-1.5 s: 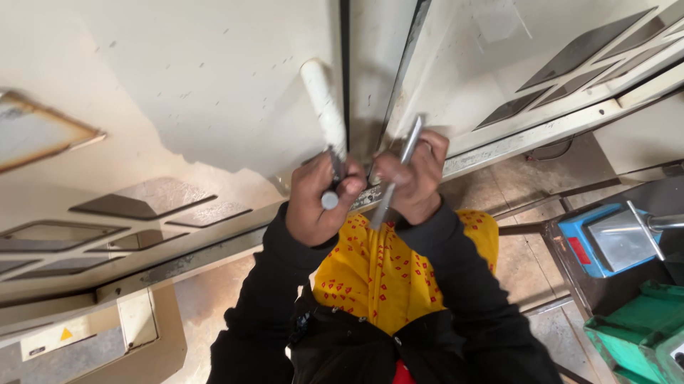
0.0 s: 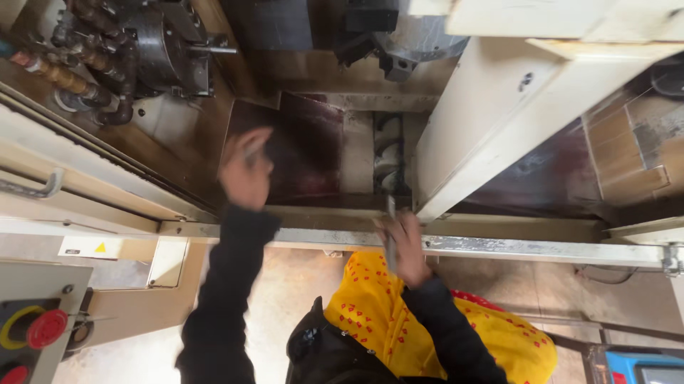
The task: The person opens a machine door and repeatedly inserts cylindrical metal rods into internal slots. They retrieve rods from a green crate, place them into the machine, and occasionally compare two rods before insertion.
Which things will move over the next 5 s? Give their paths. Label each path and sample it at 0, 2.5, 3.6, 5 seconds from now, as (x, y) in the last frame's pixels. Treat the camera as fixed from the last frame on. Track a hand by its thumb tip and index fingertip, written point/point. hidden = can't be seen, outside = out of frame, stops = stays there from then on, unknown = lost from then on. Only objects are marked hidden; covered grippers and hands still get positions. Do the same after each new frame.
steel rod: (253, 153) (277, 204) (269, 197) (550, 90)
steel rod: (391, 233) hidden (225, 43) hidden
machined steel rod: (214, 49) hidden hidden (519, 216)
left hand: (246, 155)/(254, 140) (277, 219)/(271, 198) (270, 207)/(268, 190) (551, 60)/(562, 66)

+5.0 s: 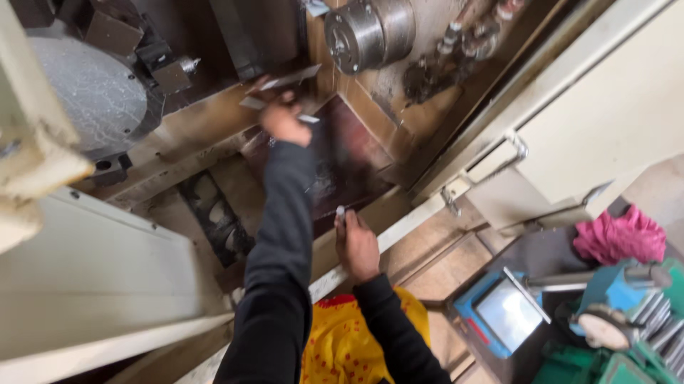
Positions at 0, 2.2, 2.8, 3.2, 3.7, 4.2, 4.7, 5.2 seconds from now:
cream sliding machine door with short chrome handle: (588, 117) (588, 117) (588, 117) (588, 117) (588, 117) (588, 117) (527, 138) (347, 223)
steel rod: (278, 110) hidden (336, 49) (335, 50) (341, 51) hidden hidden hidden
machined steel rod: (341, 219) (314, 278) (319, 271) (322, 270) (325, 268) (329, 266) (330, 250) (269, 324)
machined steel rod: (289, 78) (312, 268) (316, 262) (319, 262) (322, 260) (324, 259) (326, 243) (277, 300)
left hand: (264, 81)/(279, 80) (311, 287)/(311, 264) (315, 281)/(314, 260) (320, 279)/(316, 259) (323, 279)/(320, 263) (326, 275)/(323, 258) (326, 259)/(323, 240) (280, 304)/(279, 293)
right hand: (338, 222)/(344, 219) (371, 59)/(319, 51) (311, 106)/(308, 74) (343, 38)/(332, 42) (300, 60)/(297, 59) (300, 91)/(313, 73) (536, 130)/(515, 134) (357, 222)/(355, 223)

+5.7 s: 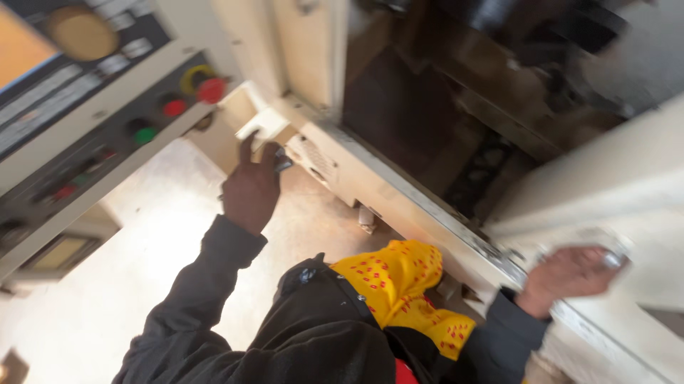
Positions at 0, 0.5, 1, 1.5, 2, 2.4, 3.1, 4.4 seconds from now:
cream sliding machine door with long handle: (310, 53) (310, 53) (310, 53) (338, 73) (437, 117) (483, 167) (470, 178) (470, 178)
cream sliding machine door with short chrome handle: (620, 277) (585, 269) (661, 314) outside (626, 299) (601, 233) stops
machined steel rod: (280, 165) (214, 168) (278, 64) (318, 75) (441, 197) (497, 254) (492, 344) (542, 312)
machined steel rod: hidden hidden hidden (337, 52) (471, 198) (531, 261) outside outside
left hand: (278, 167)/(274, 152) (210, 162)/(197, 159) (294, 61)/(276, 28) (341, 63)/(338, 58) (479, 201)/(473, 204) (535, 276)/(529, 265) (514, 345)/(520, 347) (543, 318)/(563, 322)
right hand: (627, 263)/(600, 254) (605, 262)/(598, 252) (607, 277)/(580, 276) (561, 266)/(551, 263) (544, 263)/(544, 263) (510, 294)/(559, 293) outside outside

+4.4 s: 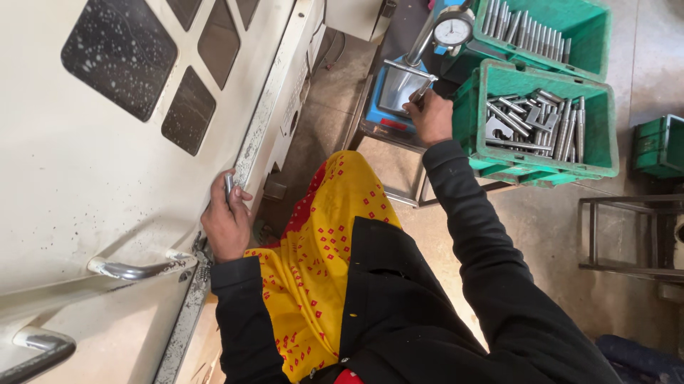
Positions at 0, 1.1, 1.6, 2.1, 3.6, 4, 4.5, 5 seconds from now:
machined steel rod: (421, 93) (424, 74) (423, 72) (425, 68) (422, 73) (423, 71) (419, 73) (420, 68)
right hand: (405, 105)/(415, 103) (405, 91)/(414, 86) (405, 85)/(414, 80) (405, 85)/(415, 79) (403, 89)/(417, 80) (404, 89)/(417, 78) (401, 83)/(410, 75) (400, 83)/(409, 75)

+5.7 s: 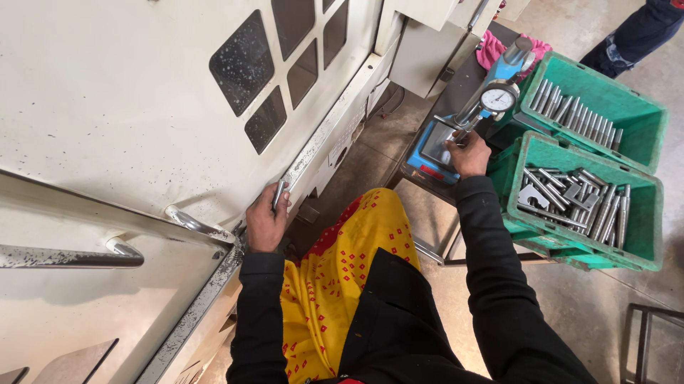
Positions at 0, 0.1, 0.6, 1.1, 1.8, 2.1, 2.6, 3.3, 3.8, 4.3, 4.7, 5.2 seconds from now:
machined steel rod: (279, 195) (279, 195) (329, 221) (346, 229) (460, 151) (464, 151) (467, 142) (468, 137) (465, 139) (501, 180) (374, 222) (384, 249)
machined steel rod: (467, 128) (466, 129) (391, 185) (377, 209) (284, 195) (284, 197) (283, 198) (283, 198) (281, 197) (276, 202) (345, 244) (376, 243)
left hand: (286, 193)/(283, 184) (286, 193)/(285, 184) (315, 204)/(327, 202) (351, 204)/(361, 196) (293, 192)/(294, 185) (294, 193)/(295, 186) (294, 195)/(294, 187) (293, 195)/(294, 187) (291, 193)/(293, 186) (290, 197)/(292, 191) (334, 209)/(352, 202) (376, 220)/(390, 223)
right hand: (446, 139)/(455, 133) (446, 139)/(454, 134) (390, 216)/(383, 207) (381, 228)/(376, 220) (445, 162)/(456, 154) (445, 164)/(456, 159) (448, 154)/(458, 150) (449, 147)/(461, 144) (446, 145)/(463, 137) (499, 172)/(490, 171) (368, 229)/(363, 230) (367, 265)/(378, 263)

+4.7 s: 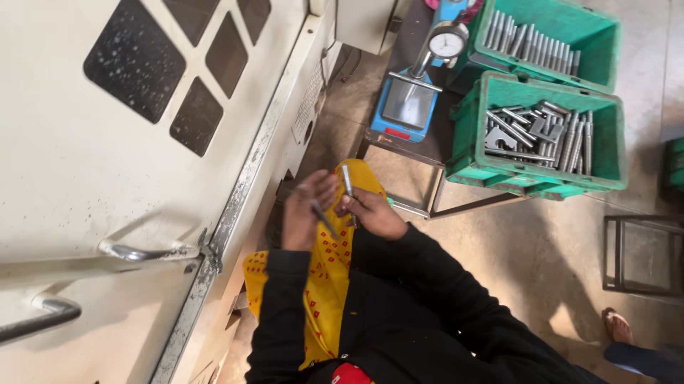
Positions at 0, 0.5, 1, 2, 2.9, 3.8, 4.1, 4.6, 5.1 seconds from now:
machined steel rod: (348, 190) (364, 215) (473, 166) hidden hidden hidden hidden hidden hidden
machined steel rod: (324, 219) (355, 211) (457, 161) hidden hidden hidden hidden hidden hidden
steel rod: hidden hidden hidden hidden (362, 204) (343, 211) (354, 220) (342, 216) (358, 224)
steel rod: hidden hidden hidden hidden (392, 197) (378, 203) (365, 212) (356, 204) (368, 212)
steel rod: hidden hidden hidden hidden (363, 211) (352, 217) (349, 220) (345, 225) hidden
left hand: (304, 186)/(322, 174) (350, 188)/(365, 187) (363, 209)/(379, 205) (346, 215)/(358, 211) (352, 192)/(365, 199) (340, 189)/(356, 201) (347, 192)/(355, 206) (336, 197)/(348, 206) (339, 202)/(349, 214)
right hand: (344, 198)/(340, 200) (351, 234)/(361, 230) (448, 185)/(446, 186) (498, 142)/(515, 136) (382, 211)/(378, 210) (363, 216)/(364, 217) (349, 232)/(369, 227) (354, 225)/(353, 206) (348, 237)/(363, 227)

